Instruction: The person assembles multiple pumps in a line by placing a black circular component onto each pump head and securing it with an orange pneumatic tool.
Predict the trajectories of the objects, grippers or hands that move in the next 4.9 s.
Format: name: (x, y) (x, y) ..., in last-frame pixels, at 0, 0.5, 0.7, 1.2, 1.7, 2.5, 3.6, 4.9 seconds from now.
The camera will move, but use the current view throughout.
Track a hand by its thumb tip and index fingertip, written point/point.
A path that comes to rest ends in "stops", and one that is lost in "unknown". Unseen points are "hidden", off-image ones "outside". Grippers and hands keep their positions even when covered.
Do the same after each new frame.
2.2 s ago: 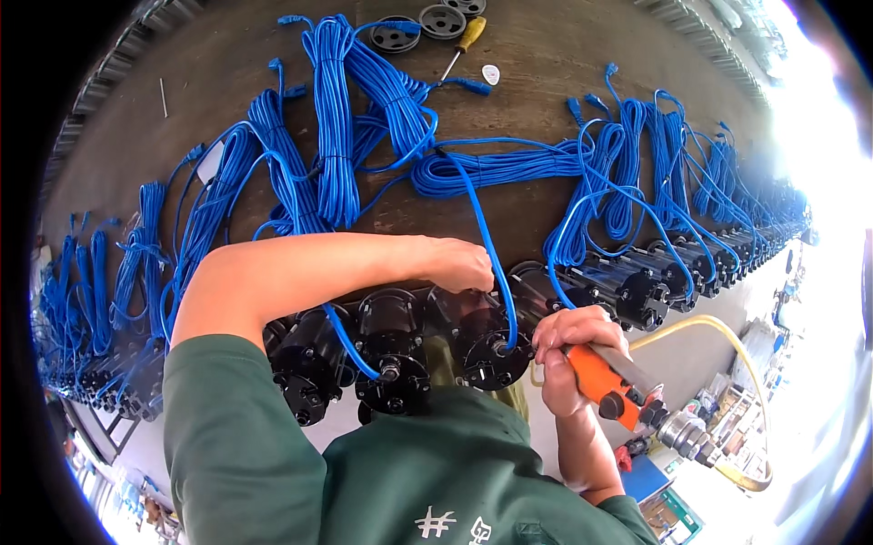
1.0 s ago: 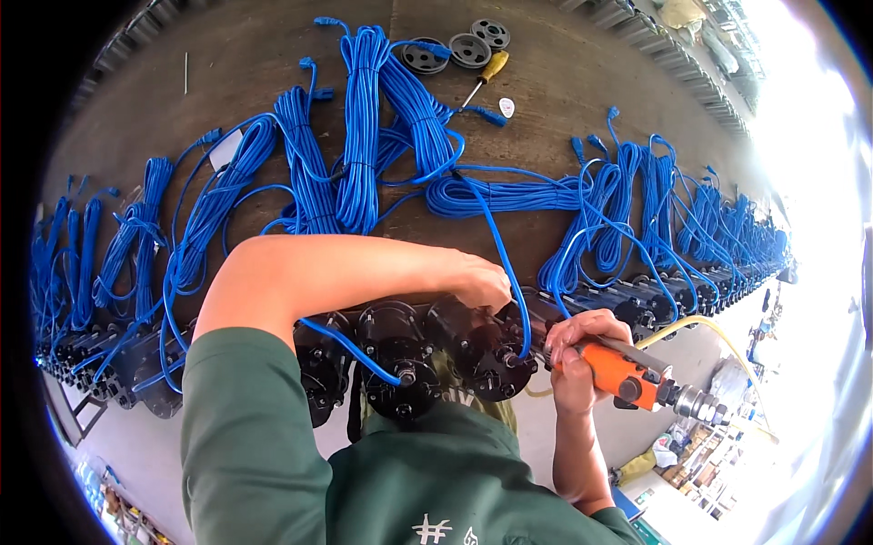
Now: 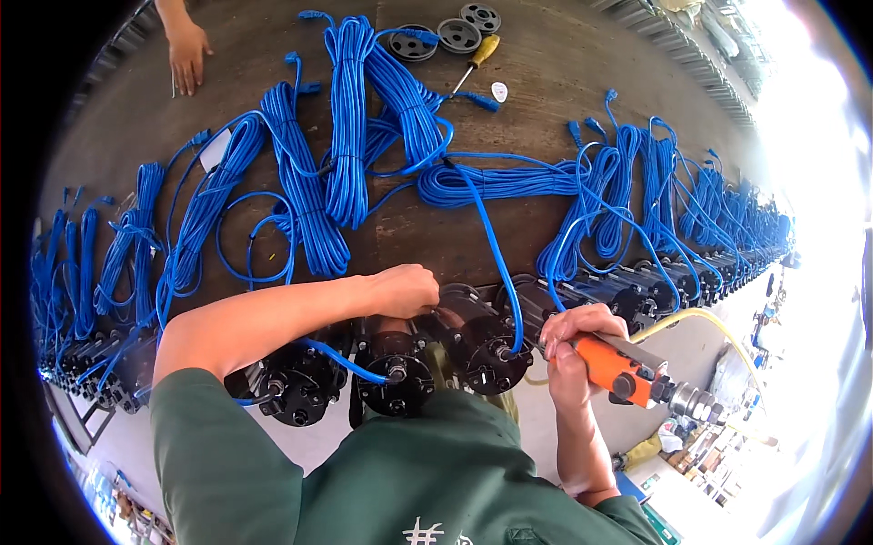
orange pneumatic tool with air hose: (621, 373) (630, 463) (553, 416) (537, 385) (654, 478) (649, 404) (629, 393) (495, 409)
left hand: (423, 313)/(419, 306) (426, 310)/(424, 304) (427, 309)/(425, 302) (389, 250)/(381, 245) (476, 349)/(487, 338) (484, 313)/(490, 310) (481, 316)/(491, 311) unknown
right hand: (561, 350)/(586, 326) (562, 436)/(590, 408) (491, 389)/(501, 375) (472, 371)/(471, 363) (593, 465)/(615, 454) (607, 402)/(606, 374) (586, 385)/(586, 372) (466, 426)/(454, 430)

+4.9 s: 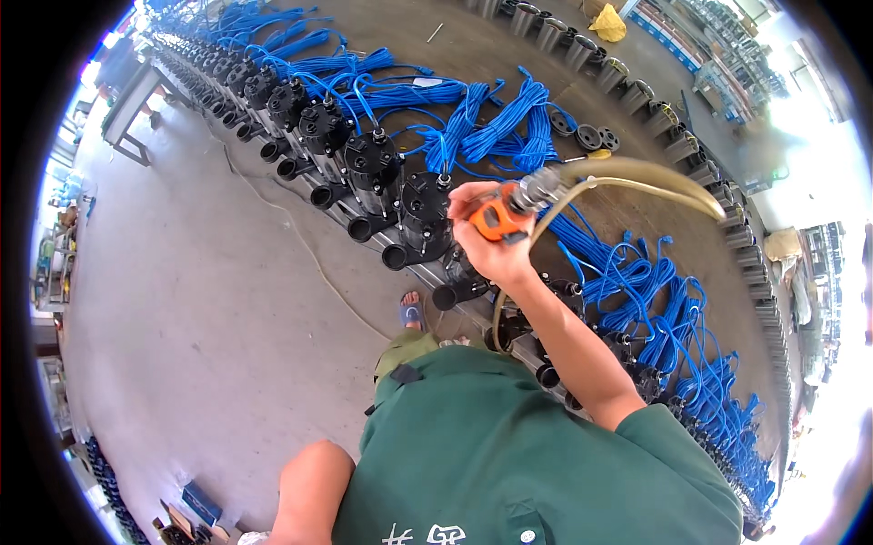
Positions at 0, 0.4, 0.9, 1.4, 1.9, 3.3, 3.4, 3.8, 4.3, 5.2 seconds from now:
orange pneumatic tool with air hose: (502, 217) (546, 226) (580, 234) (594, 253) (553, 206) (633, 322) (610, 311) (582, 296) (643, 371) (674, 346)
right hand: (471, 222)/(471, 201) (499, 226)/(503, 199) (546, 228)/(552, 215) (560, 240)/(570, 223) (519, 196)/(534, 178) (590, 309)/(598, 284) (568, 305)/(574, 282) (544, 300)/(546, 275) (612, 336)/(619, 323) (637, 316)/(653, 309)

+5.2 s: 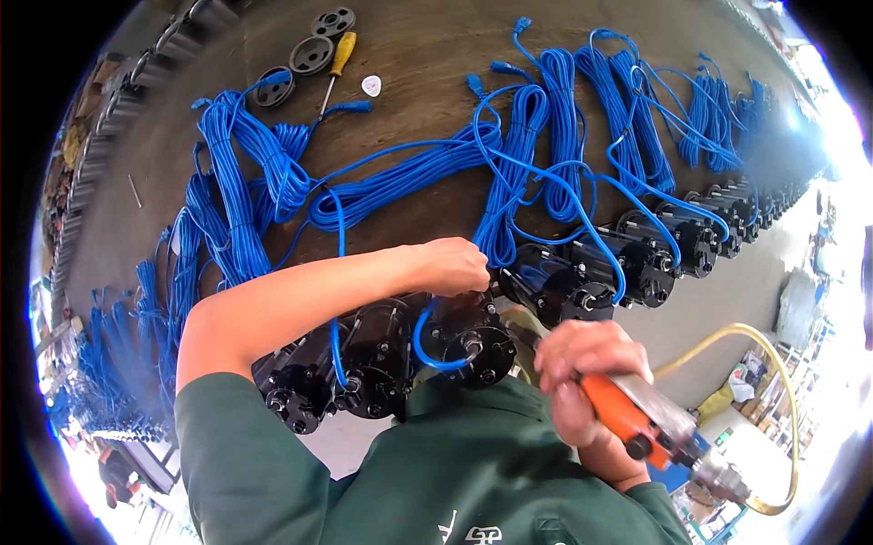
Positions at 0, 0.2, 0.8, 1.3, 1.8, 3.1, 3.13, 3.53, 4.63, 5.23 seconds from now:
orange pneumatic tool with air hose: (634, 420) (587, 388) (614, 472) (495, 430) (487, 399) (627, 410) (625, 408) (610, 394) (568, 360) (475, 392)
left hand: (460, 290)/(462, 286) (465, 291)/(466, 287) (429, 301)/(427, 297) (433, 303)/(428, 298) (439, 295)/(434, 288) (494, 297)/(499, 293) (494, 299)/(500, 295) (493, 304)/(504, 306) (530, 419)/(534, 415) (509, 415)/(514, 411)
right hand: (556, 381)/(573, 363) (518, 345)/(524, 330) (541, 433)/(561, 409) (434, 397)/(421, 393) (429, 377)/(418, 370) (584, 402)/(555, 393) (582, 400)/(554, 390) (564, 387)/(540, 371) (516, 377)/(508, 374) (444, 415)/(434, 413)

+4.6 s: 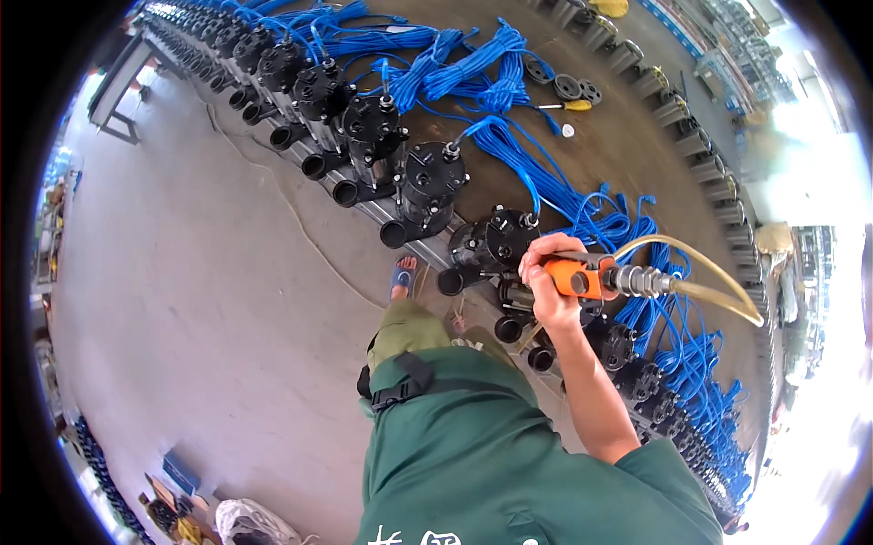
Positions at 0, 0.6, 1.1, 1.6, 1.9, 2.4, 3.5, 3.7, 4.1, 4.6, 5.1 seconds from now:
orange pneumatic tool with air hose: (580, 277) (527, 222) (638, 251) (620, 238) (589, 203) (656, 214) (617, 335) (620, 332) (615, 329) (621, 343) (620, 344)
left hand: (363, 429)/(368, 432) (354, 406)/(359, 409) (332, 384)/(335, 388) (337, 390)/(341, 395) (347, 402)/(351, 406) (344, 408)/(348, 413) (497, 317)/(503, 299) (500, 330)/(503, 320) (498, 335)/(515, 318) (501, 323)/(504, 311) (499, 316)/(501, 308)
right hand: (529, 267)/(538, 249) (475, 223)/(487, 205) (590, 223)/(605, 210) (579, 215)/(596, 194) (541, 186)/(560, 169) (601, 191)/(629, 154) (573, 317)/(583, 299) (580, 315)/(590, 308) (571, 321)/(586, 305) (573, 330)/(583, 311) (584, 334)/(590, 312)

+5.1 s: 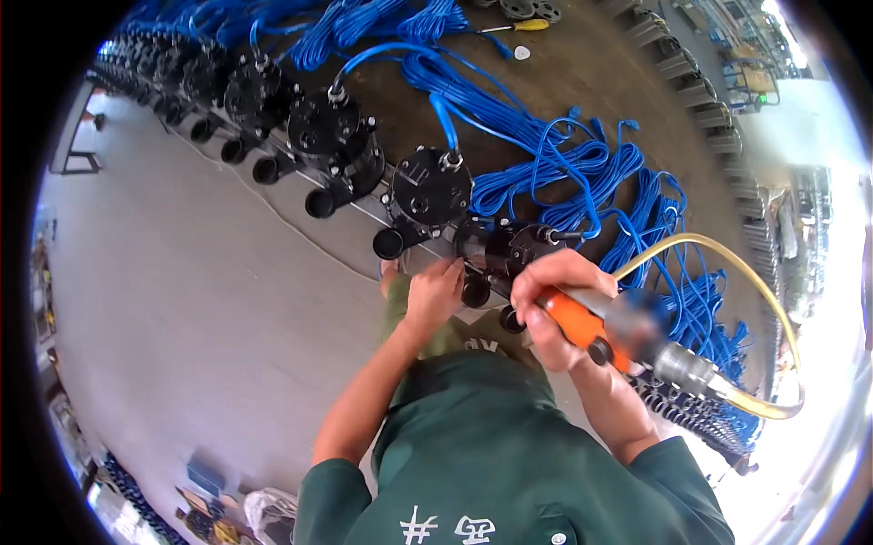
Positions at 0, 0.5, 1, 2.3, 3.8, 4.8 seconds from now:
orange pneumatic tool with air hose: (589, 327) (660, 372) (706, 351) (663, 280) (601, 275) (699, 378)
left hand: (458, 276)/(458, 267) (501, 201)/(499, 200) (500, 236)/(502, 244) (504, 237)/(504, 241) (468, 228)/(465, 221) (498, 291)/(518, 302)
right hand: (537, 312)/(542, 283) (601, 319)/(636, 307) (650, 311)/(679, 309) (624, 236)/(643, 234) (550, 226)/(573, 209) (655, 342)/(689, 310)

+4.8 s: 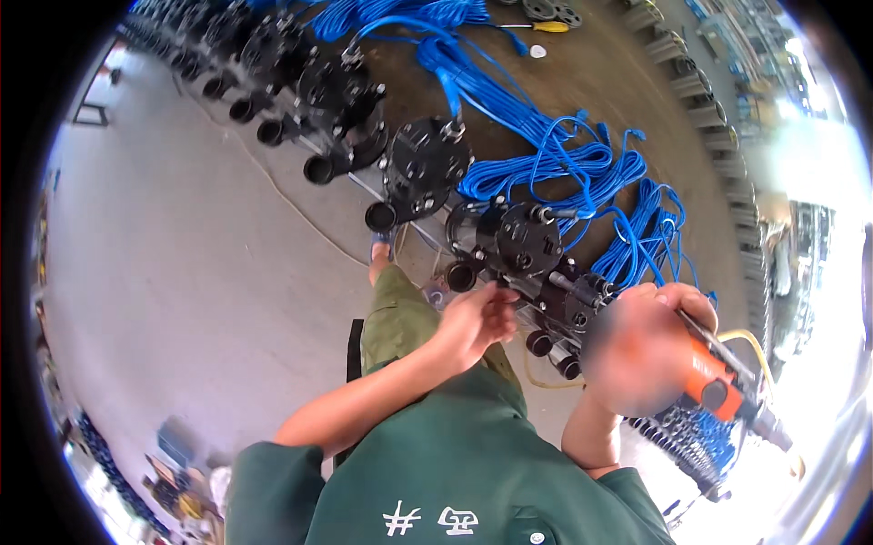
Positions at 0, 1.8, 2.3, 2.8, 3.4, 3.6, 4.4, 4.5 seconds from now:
orange pneumatic tool with air hose: (696, 371) (649, 304) (575, 281) (550, 244) (636, 200) (623, 210) (588, 269) (565, 265)
left hand: (489, 277)/(508, 291) (503, 263)/(519, 263) (512, 270)/(455, 217) (506, 256)/(471, 208) (459, 239)/(477, 193) (463, 244)/(474, 202) (476, 244)/(491, 198) (476, 244)/(494, 199)
right hand: (650, 330)/(687, 298) (645, 274)/(645, 263) (519, 266)/(533, 240) (504, 243)/(512, 212) (599, 185)/(604, 184) (591, 194)/(597, 189) (524, 248)/(543, 218) (503, 246)/(517, 220)

